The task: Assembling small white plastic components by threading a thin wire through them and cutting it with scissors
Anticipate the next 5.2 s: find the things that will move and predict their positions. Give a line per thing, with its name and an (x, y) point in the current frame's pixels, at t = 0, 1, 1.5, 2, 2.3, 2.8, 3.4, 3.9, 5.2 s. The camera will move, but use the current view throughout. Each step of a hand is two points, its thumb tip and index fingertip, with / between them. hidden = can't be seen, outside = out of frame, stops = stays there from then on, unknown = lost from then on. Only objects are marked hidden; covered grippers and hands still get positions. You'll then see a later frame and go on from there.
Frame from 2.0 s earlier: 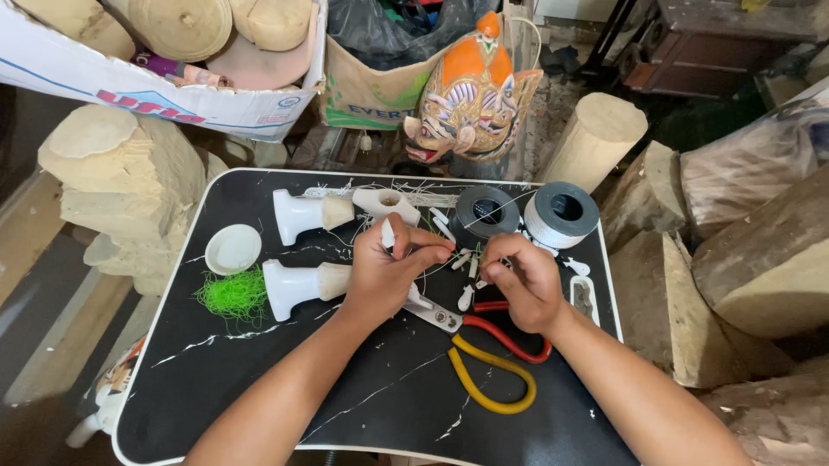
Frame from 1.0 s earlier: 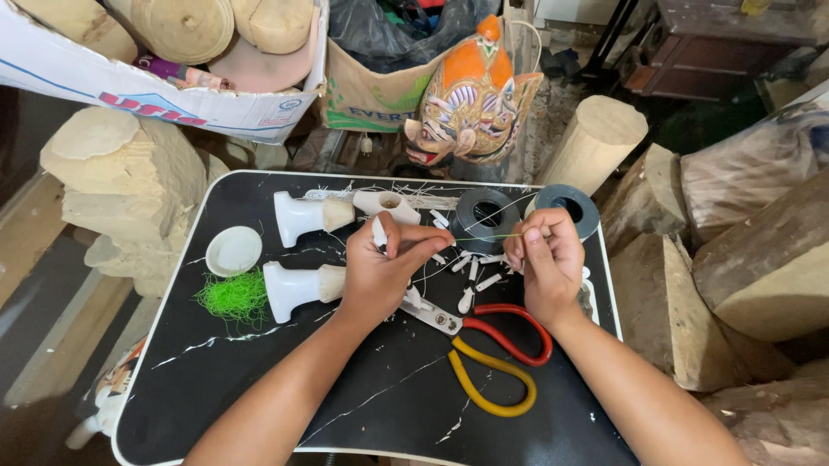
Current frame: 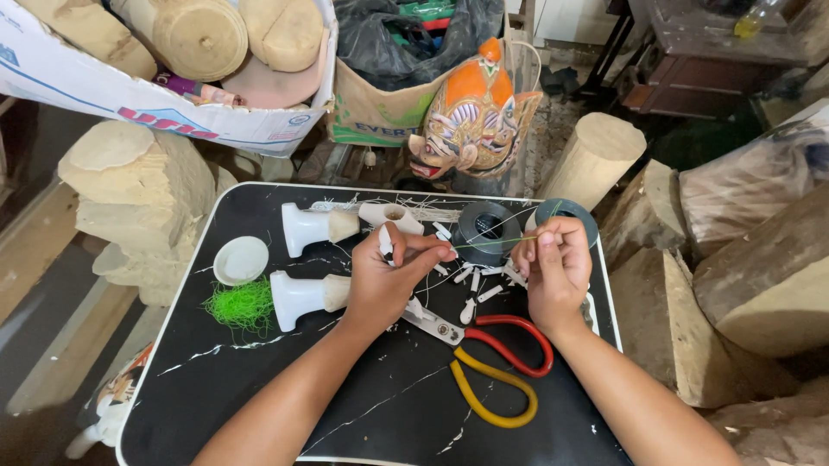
small white jointed plastic piece: (385, 242) (401, 252) (405, 252) (407, 252) (409, 257) (409, 257) (420, 251) (457, 271) (471, 281)
thin green wire strand: (492, 242) (463, 261) (464, 263) (467, 267) (466, 267) (467, 267) (476, 265) (488, 270) (482, 282)
left hand: (453, 251)/(407, 269) (455, 264)/(416, 278) (457, 267)/(418, 278) (460, 272)/(416, 276) (462, 274)/(418, 284) (457, 270)/(419, 283) (432, 263)/(437, 270) (458, 280)/(462, 260) (476, 295)/(476, 259)
right hand: (548, 235)/(541, 234) (466, 273)/(468, 260) (472, 263)/(472, 264) (472, 262)/(476, 266) (470, 264)/(473, 269) (468, 266)/(472, 269) (476, 261)/(482, 268) (491, 267)/(494, 272) (483, 277)/(487, 280)

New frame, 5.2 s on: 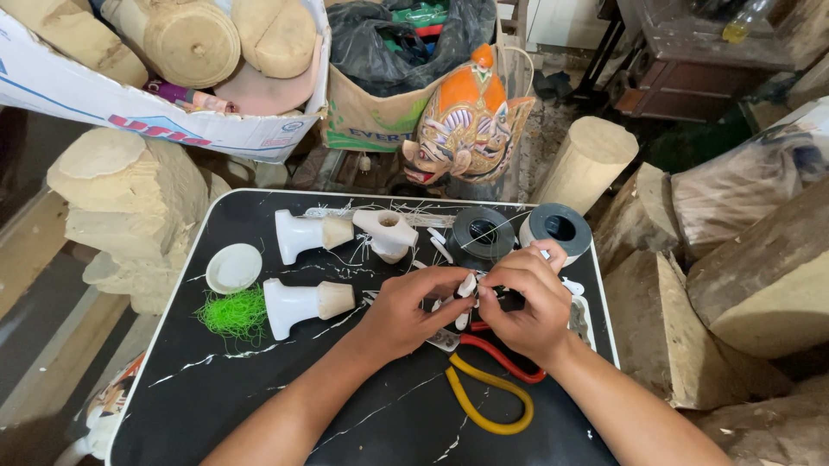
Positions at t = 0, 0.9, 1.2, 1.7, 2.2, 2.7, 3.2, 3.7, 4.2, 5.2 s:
small white jointed plastic piece: (466, 286) (467, 281) (458, 274) (463, 276) (470, 271) stops
left hand: (471, 300)/(471, 264) (465, 289)/(472, 263) (463, 282)/(465, 256) (464, 285)/(460, 266) (463, 278)/(468, 263) (466, 288)/(460, 259) (467, 283)/(488, 270) (465, 287)/(477, 257) stops
right hand: (478, 282)/(482, 285) (471, 291)/(483, 277) (463, 289)/(475, 272) (476, 281)/(482, 268) (472, 276)/(478, 259) stops

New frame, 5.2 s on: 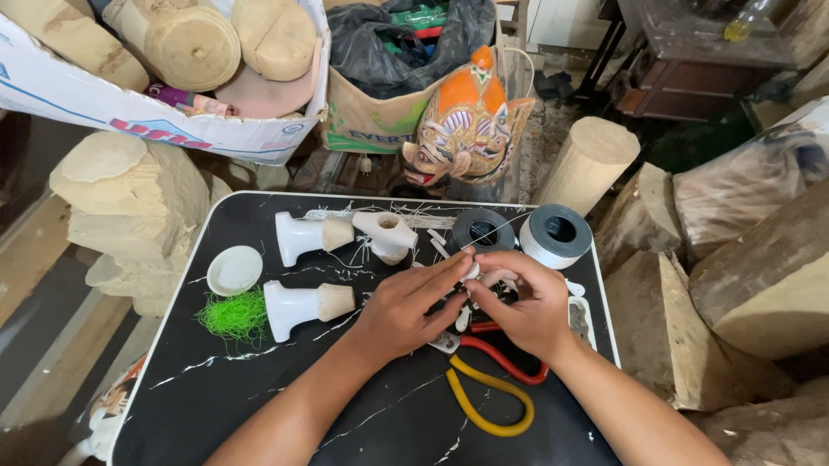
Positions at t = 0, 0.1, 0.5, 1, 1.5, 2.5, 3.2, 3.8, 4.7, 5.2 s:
small white jointed plastic piece: (471, 271) (469, 272) (465, 272) (443, 252) (445, 254) (436, 253) stops
thin green wire strand: hidden hidden hidden (460, 266) (462, 264) (501, 253) hidden hidden hidden hidden
thin white string: hidden hidden hidden hidden hidden (472, 263) (477, 271) (456, 338) stops
left hand: (466, 292)/(475, 258) (466, 291)/(473, 256) (462, 285)/(460, 247) (443, 268)/(430, 234) (444, 269)/(433, 234) (440, 266)/(428, 229) (440, 264)/(430, 229) (435, 263)/(425, 229) (439, 266)/(431, 230) (439, 267)/(432, 230)
right hand: (467, 285)/(475, 258) (466, 284)/(475, 259) (483, 277)/(483, 250) (467, 272)/(475, 282) (457, 273)/(470, 282) (514, 247)/(507, 241) (575, 253)/(563, 251) (511, 262)/(490, 253) (492, 288)/(483, 264) (559, 253)/(542, 234)

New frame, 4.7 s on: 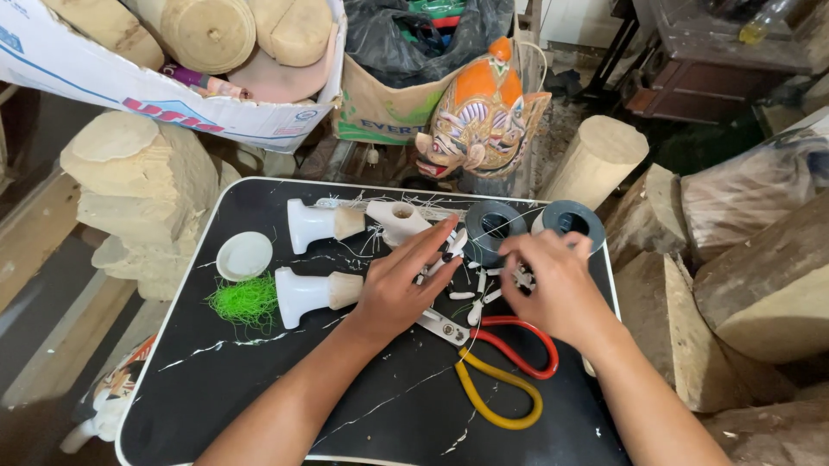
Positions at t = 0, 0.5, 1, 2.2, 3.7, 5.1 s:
gray spool of white thread: (570, 228) (560, 229) (563, 227) (503, 218) stops
thin white string: (478, 329) (478, 329) (478, 329) (478, 329) (483, 308) (521, 302)
right hand: (507, 281)/(500, 256) (575, 248)/(559, 229) (554, 244)/(567, 220) (546, 248)/(535, 241) (491, 277)/(496, 269) (574, 252)/(548, 228)

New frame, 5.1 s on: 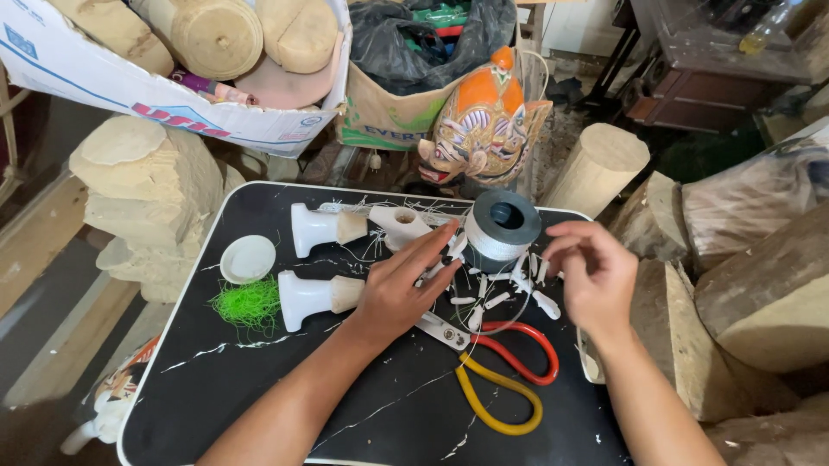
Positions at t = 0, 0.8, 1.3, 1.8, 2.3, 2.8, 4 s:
small white jointed plastic piece: (457, 245) (458, 246) (458, 247) (459, 246) (460, 247) (455, 244) (434, 229)
thin white string: (519, 308) (519, 306) (528, 315) (527, 308) (526, 312) (523, 313) (485, 319)
left hand: (458, 259)/(454, 224) (460, 259)/(457, 224) (461, 260)/(458, 226) (460, 260)/(459, 226) (461, 261)/(458, 226) (457, 257)/(451, 221) (442, 247)/(420, 208)
right hand: (573, 259)/(548, 235) (552, 255)/(550, 259) (564, 251)/(560, 265) (582, 229)/(569, 241) (599, 249)/(571, 259) (533, 248)/(557, 222) (492, 290)/(493, 291)

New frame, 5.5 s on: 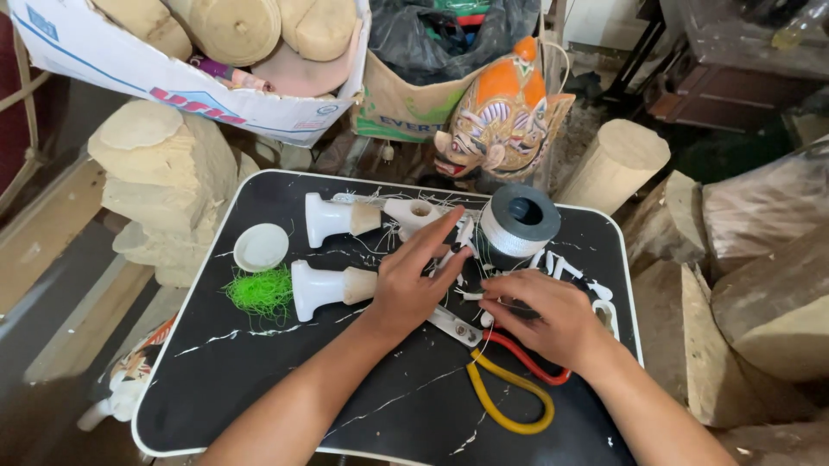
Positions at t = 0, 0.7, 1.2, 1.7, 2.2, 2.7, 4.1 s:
small white jointed plastic piece: (464, 233) (468, 237) (431, 217) (429, 216) (441, 226) (445, 231) (451, 235)
thin white string: (490, 328) (490, 329) (532, 278) (576, 254) (524, 262) (489, 333) (489, 333)
left hand: (465, 249)/(457, 211) (469, 252)/(465, 216) (437, 235)/(407, 194) (437, 234)/(405, 196) (451, 241)/(420, 205) (453, 246)/(429, 209) (460, 248)/(435, 217)
right hand: (484, 301)/(479, 290) (486, 306)/(470, 302) (575, 293)/(566, 281) (642, 241)/(643, 237) (558, 272)/(540, 255) (541, 303)/(539, 289) (546, 296)/(542, 296)

